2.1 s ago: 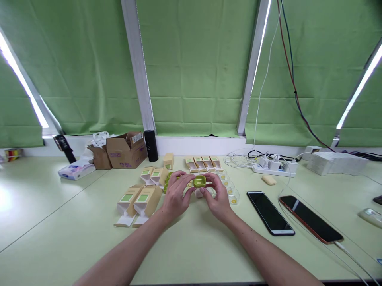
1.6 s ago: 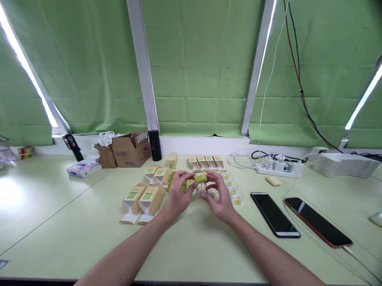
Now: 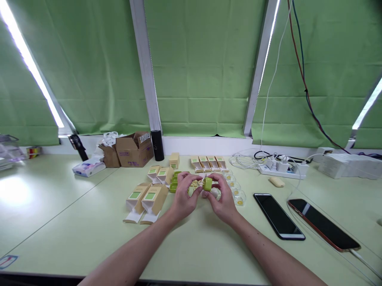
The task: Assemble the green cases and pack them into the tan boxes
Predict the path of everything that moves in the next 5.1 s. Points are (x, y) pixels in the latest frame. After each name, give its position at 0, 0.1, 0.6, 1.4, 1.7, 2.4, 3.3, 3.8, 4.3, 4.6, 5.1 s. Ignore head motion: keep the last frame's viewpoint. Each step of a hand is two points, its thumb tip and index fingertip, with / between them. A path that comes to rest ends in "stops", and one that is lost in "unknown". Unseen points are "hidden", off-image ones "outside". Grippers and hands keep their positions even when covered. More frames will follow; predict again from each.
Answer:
left hand: (200, 186)/(202, 181) (200, 186)/(202, 181) (199, 185)/(202, 183) (199, 187)/(200, 187) (199, 187)/(200, 187) (200, 186)/(202, 189) (203, 190)/(203, 177) (202, 189)/(204, 179) (202, 192)/(208, 183) stops
right hand: (206, 191)/(207, 178) (206, 191)/(207, 178) (205, 192)/(206, 178) (204, 193)/(204, 180) (204, 193)/(204, 180) (204, 192)/(203, 180) (209, 190)/(206, 176) (209, 191)/(203, 181) (211, 188)/(204, 189) stops

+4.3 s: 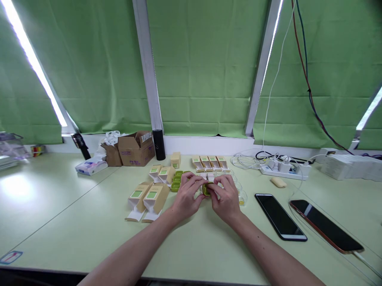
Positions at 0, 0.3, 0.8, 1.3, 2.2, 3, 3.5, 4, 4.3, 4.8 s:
green square case lid: (205, 189) (205, 189) (206, 188) (205, 186) (198, 179) (184, 166) (183, 166) (187, 169) (189, 169) (184, 161)
small yellow insert: hidden hidden hidden hidden (205, 189) (198, 189) stops
left hand: (204, 191)/(209, 183) (203, 191)/(209, 183) (202, 190)/(208, 181) (200, 189)/(206, 180) (195, 183)/(198, 173) (185, 170)/(180, 162) (185, 169)/(181, 164) (185, 168)/(188, 173) (185, 170)/(190, 173) (185, 164)/(183, 169)
right hand: (212, 188)/(206, 188) (212, 187)/(207, 189) (211, 186)/(207, 190) (211, 186)/(207, 190) (210, 189)/(206, 192) (195, 188)/(194, 190) (197, 183)/(195, 186) (197, 209)/(194, 212) (196, 213)/(196, 219) (197, 213)/(196, 218)

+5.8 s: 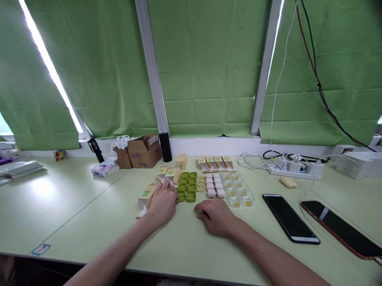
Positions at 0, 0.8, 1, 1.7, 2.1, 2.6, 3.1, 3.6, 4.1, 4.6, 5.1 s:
tan box with green label: (181, 162) (181, 162) (181, 162) (181, 162) (183, 162) (183, 160) (197, 162) (216, 206) (216, 204) (213, 204) (213, 203)
left hand: (174, 200)/(176, 208) (176, 198)/(178, 202) (176, 195)/(178, 195) (173, 169)/(172, 167) (184, 164)/(183, 158) (189, 164)/(187, 161) (198, 167)/(201, 161) (212, 220)/(223, 216) (219, 217)/(218, 190) (203, 204)/(209, 190) (206, 207)/(212, 190)
right hand: (201, 216)/(198, 215) (197, 216)/(194, 210) (198, 217)/(194, 212) (200, 217)/(196, 215) (200, 217)/(196, 213) (200, 216)/(196, 212) (213, 188)/(207, 187) (236, 164)/(233, 165) (221, 187)/(213, 183) stops

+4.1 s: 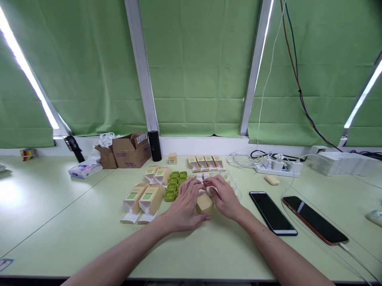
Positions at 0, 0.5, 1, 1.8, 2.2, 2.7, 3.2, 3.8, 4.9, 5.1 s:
tan box with green label: (205, 204) (201, 204) (201, 203) (200, 202) (200, 202) (199, 195) stops
left hand: (208, 216)/(207, 190) (192, 204)/(198, 190) (195, 208)/(201, 190) (202, 212)/(198, 190) (201, 213)/(193, 202) (194, 201)/(194, 189) (189, 198)/(196, 190) (190, 202)/(199, 192) (192, 202)/(197, 189) (193, 201)/(197, 189)
right hand: (210, 187)/(203, 182) (210, 188)/(203, 186) (209, 188)/(202, 185) (212, 185)/(206, 185) (211, 186)/(205, 185) (210, 190)/(206, 180) (203, 199)/(201, 180) (203, 202)/(201, 180) (207, 196)/(202, 180) (200, 200)/(199, 183)

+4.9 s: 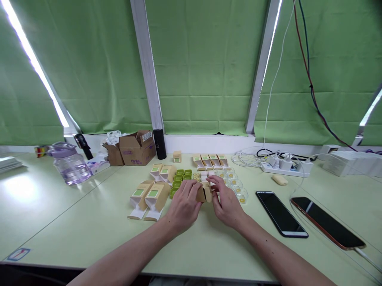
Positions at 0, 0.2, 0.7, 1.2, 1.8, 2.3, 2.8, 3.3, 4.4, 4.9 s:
tan box with green label: (204, 193) (205, 192) (202, 188) (204, 188) (202, 188) (200, 190) (201, 190) (203, 193) (197, 184) (191, 176)
clear case with green lid: hidden hidden hidden (202, 187) (202, 190) (201, 189) (204, 190) hidden (216, 186) (210, 202)
left hand: (198, 200)/(203, 187) (199, 199)/(203, 187) (198, 196)/(198, 181) (198, 197)/(203, 180) (197, 197)/(200, 178) (195, 197)/(199, 178) (196, 197)/(202, 179) (198, 199)/(206, 183) (193, 191)/(195, 172) (192, 180)/(183, 164)
right hand: (213, 194)/(208, 178) (206, 198)/(205, 181) (225, 185)/(218, 176) (225, 188)/(213, 180) (216, 190)/(208, 185) (212, 198)/(204, 188) (210, 196)/(206, 186) (211, 191)/(210, 195) (221, 177)/(220, 181) (210, 193)/(211, 197)

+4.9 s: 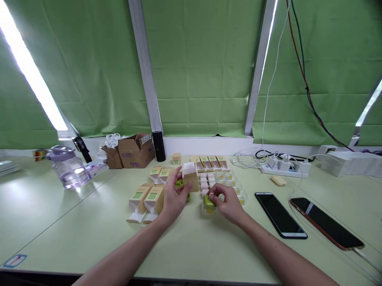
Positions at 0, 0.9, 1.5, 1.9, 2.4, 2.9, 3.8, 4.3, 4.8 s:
tan box with green label: (190, 179) (198, 182) (209, 178) (207, 175) (200, 173) stops
clear case with green lid: (209, 204) (207, 213) stops
left hand: (190, 182)/(181, 167) (191, 179)/(195, 177) (198, 175)/(200, 169) (204, 187)/(202, 171) (198, 181)/(195, 169) (199, 185)/(197, 172) (200, 184)/(196, 176) (194, 181)/(195, 174) (195, 180)/(195, 175)
right hand: (209, 195)/(210, 199) (207, 195)/(205, 192) (215, 183)/(213, 177) (212, 180)/(211, 177) (202, 177)/(203, 174) (204, 180)/(205, 177) (207, 177)/(208, 176) stops

